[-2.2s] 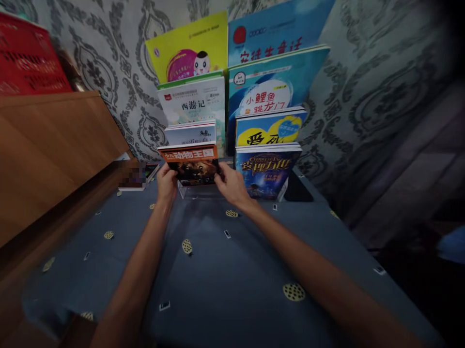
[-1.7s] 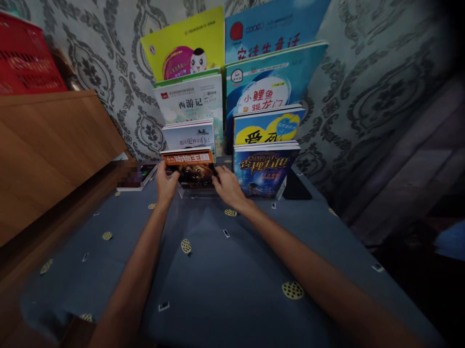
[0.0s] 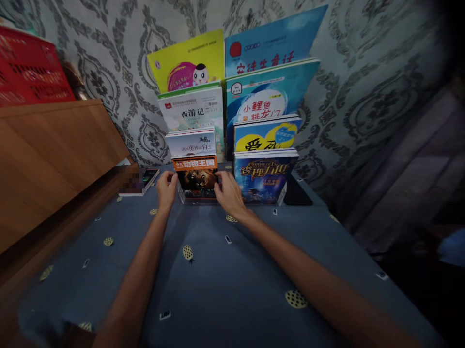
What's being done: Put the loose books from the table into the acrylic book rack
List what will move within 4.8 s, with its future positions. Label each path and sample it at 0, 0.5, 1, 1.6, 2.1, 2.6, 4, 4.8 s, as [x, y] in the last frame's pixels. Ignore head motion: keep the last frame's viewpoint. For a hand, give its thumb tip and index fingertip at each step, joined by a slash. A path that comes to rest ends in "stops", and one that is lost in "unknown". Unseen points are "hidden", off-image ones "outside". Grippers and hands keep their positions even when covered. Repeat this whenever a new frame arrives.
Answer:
left hand: [176, 174]/[176, 177] [173, 170]/[175, 175] [163, 168]/[171, 178] [167, 166]/[172, 176] [169, 165]/[173, 175] [172, 168]/[176, 177] [163, 169]/[173, 172] [147, 190]/[142, 185]
right hand: [217, 183]/[213, 175] [217, 183]/[212, 177] [216, 183]/[213, 183] [216, 182]/[210, 180] [217, 183]/[211, 181] [219, 183]/[211, 181] [218, 188]/[215, 191] [189, 231]/[191, 234]

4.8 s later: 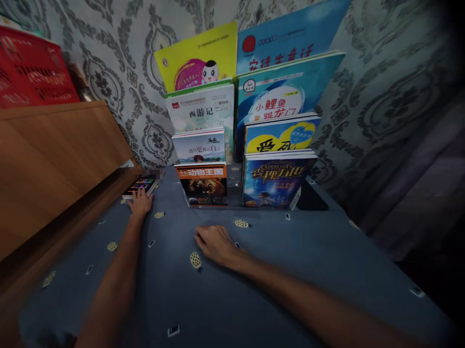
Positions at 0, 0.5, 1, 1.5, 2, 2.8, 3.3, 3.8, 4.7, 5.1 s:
red and black book with Great Wall cover: [142, 187] [139, 192] [144, 207] [148, 213] [154, 220] [203, 243] [232, 248] [254, 257] [266, 258] [266, 258]
left hand: [151, 193]/[146, 187] [143, 199]/[143, 197] [162, 217]/[157, 220] [156, 202]/[151, 194] [159, 206]/[154, 201] [188, 225]/[179, 227] [205, 233]/[200, 237] [223, 240]/[218, 244] [230, 238]/[234, 232] [231, 239]/[243, 230]
right hand: [196, 236]/[198, 240] [196, 236]/[198, 241] [196, 236]/[198, 240] [196, 236]/[197, 240] [196, 235]/[198, 240] [215, 230]/[211, 230] [247, 238]/[237, 234] [275, 245]/[262, 237] [281, 246]/[269, 234] [279, 246]/[267, 234]

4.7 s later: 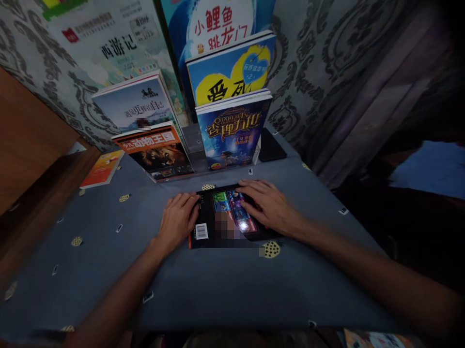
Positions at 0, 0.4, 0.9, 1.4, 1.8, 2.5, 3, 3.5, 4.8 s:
red and black book with Great Wall cover: [227, 215] [227, 215] [230, 215] [232, 215] [224, 222] [206, 216] stops
left hand: [196, 205]/[201, 198] [197, 205]/[209, 194] [211, 200]/[227, 190] [216, 202]/[226, 193] [218, 205]/[226, 198] [219, 208]/[228, 203] [185, 190]/[189, 187] [186, 190]/[189, 189] [206, 227]/[220, 221]
right hand: [242, 200]/[233, 191] [241, 201]/[232, 192] [240, 202]/[230, 192] [248, 195]/[238, 190] [247, 198]/[242, 200] [232, 217]/[224, 221] [193, 204]/[188, 197] [215, 195]/[207, 186] [217, 197]/[209, 187]

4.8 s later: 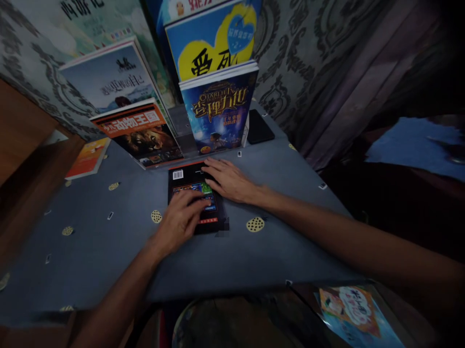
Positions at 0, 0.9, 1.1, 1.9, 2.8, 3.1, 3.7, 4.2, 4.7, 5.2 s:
red and black book with Great Wall cover: [195, 197] [193, 198] [188, 192] [185, 200] [199, 186] [217, 184] [209, 198] stops
left hand: [196, 207]/[209, 201] [175, 189]/[172, 179] [170, 185]/[166, 175] [161, 181]/[167, 176] [195, 226]/[198, 184] [201, 213]/[208, 200] [179, 191]/[185, 183] [200, 187]/[206, 181] [214, 179]/[218, 172] [172, 182]/[181, 175]
right hand: [206, 179]/[199, 170] [204, 191]/[201, 166] [205, 186]/[206, 159] [199, 199]/[199, 183] [212, 164]/[195, 161] [213, 162]/[212, 164] [217, 186]/[230, 190] [221, 173]/[218, 165] stops

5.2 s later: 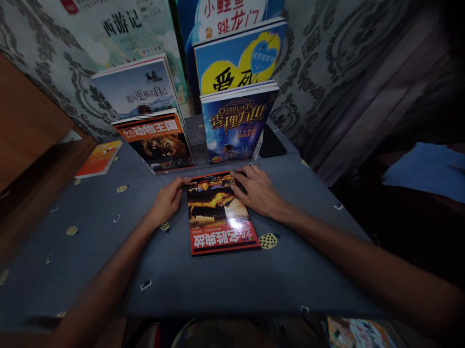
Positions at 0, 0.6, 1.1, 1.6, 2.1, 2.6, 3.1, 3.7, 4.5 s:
red and black book with Great Wall cover: [220, 210] [219, 210] [218, 211] [218, 211] [218, 212] [214, 208] [212, 204] stops
left hand: [182, 189]/[191, 184] [178, 188]/[189, 182] [179, 189]/[188, 183] [181, 190]/[190, 183] [217, 221]/[221, 220] [260, 277]/[253, 260] [205, 238]/[201, 241] [181, 193]/[187, 185] [183, 193]/[189, 185]
right hand: [232, 184]/[228, 174] [197, 195]/[190, 189] [194, 203]/[186, 199] [196, 202]/[188, 194] [203, 189]/[194, 184] [217, 188]/[211, 180] [244, 211]/[242, 201] [207, 199]/[201, 195] [204, 203]/[201, 186]

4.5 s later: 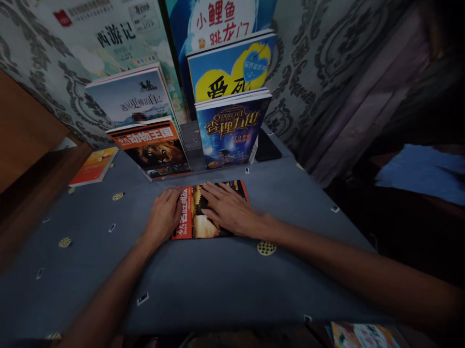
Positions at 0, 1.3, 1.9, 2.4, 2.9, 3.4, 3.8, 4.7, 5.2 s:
left hand: [180, 199]/[186, 191] [174, 204]/[181, 194] [175, 191]/[184, 182] [177, 187]/[184, 179] [177, 184]/[183, 178] stops
right hand: [202, 210]/[198, 192] [233, 221]/[233, 222] [225, 214]/[221, 206] [224, 208]/[221, 201] [218, 201]/[215, 197] [190, 182]/[184, 178] [188, 180]/[186, 179] [207, 177]/[207, 175] [218, 174]/[218, 172]

